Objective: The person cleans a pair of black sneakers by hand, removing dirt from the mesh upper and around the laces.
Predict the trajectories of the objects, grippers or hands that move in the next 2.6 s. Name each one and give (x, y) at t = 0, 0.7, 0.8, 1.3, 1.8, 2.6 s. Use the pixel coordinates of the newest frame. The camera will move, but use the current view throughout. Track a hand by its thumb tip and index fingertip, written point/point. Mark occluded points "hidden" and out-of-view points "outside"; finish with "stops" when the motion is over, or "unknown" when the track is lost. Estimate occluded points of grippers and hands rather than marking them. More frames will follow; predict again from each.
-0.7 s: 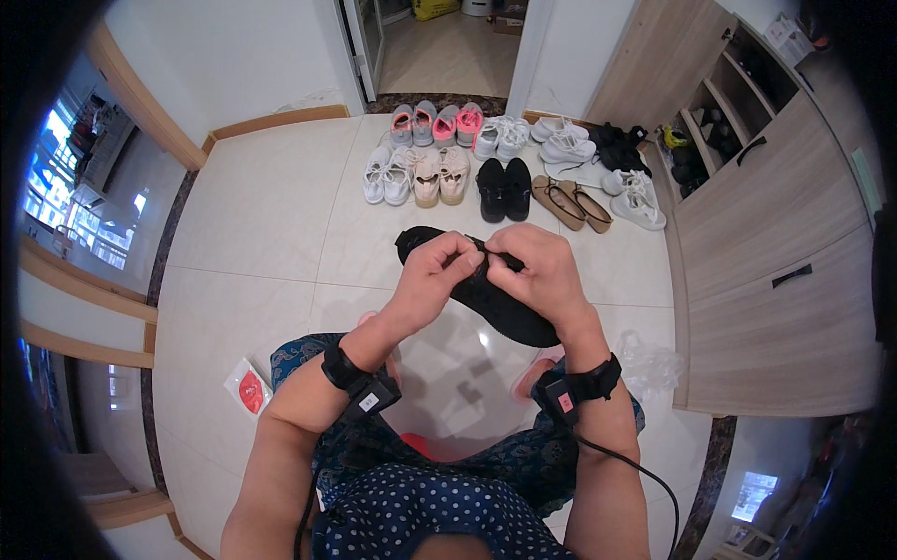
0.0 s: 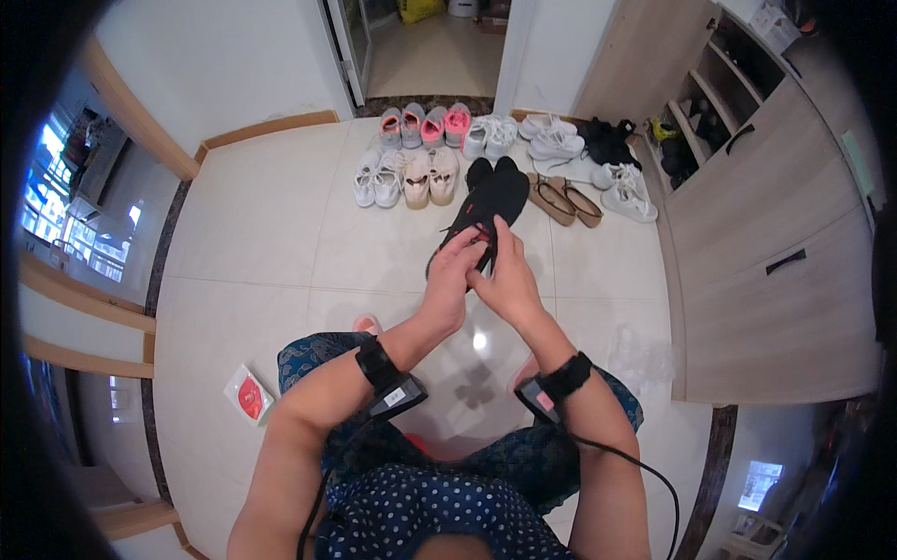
black mesh sneaker: (482, 218) (472, 271) (473, 267) (477, 267) (478, 261) (464, 255)
black mesh sneaker: hidden (507, 260) (507, 260) (506, 258) (508, 256) (536, 243)
left hand: (479, 245)/(483, 229) (470, 279)/(473, 275) (471, 277)/(474, 275) (478, 280)/(478, 277) (484, 270)/(481, 266) (516, 258)/(511, 264)
right hand: (478, 267)/(503, 216) (484, 287)/(481, 270) (484, 286)/(481, 270) (490, 291)/(500, 278) (500, 280)/(503, 278) (509, 290)/(514, 282)

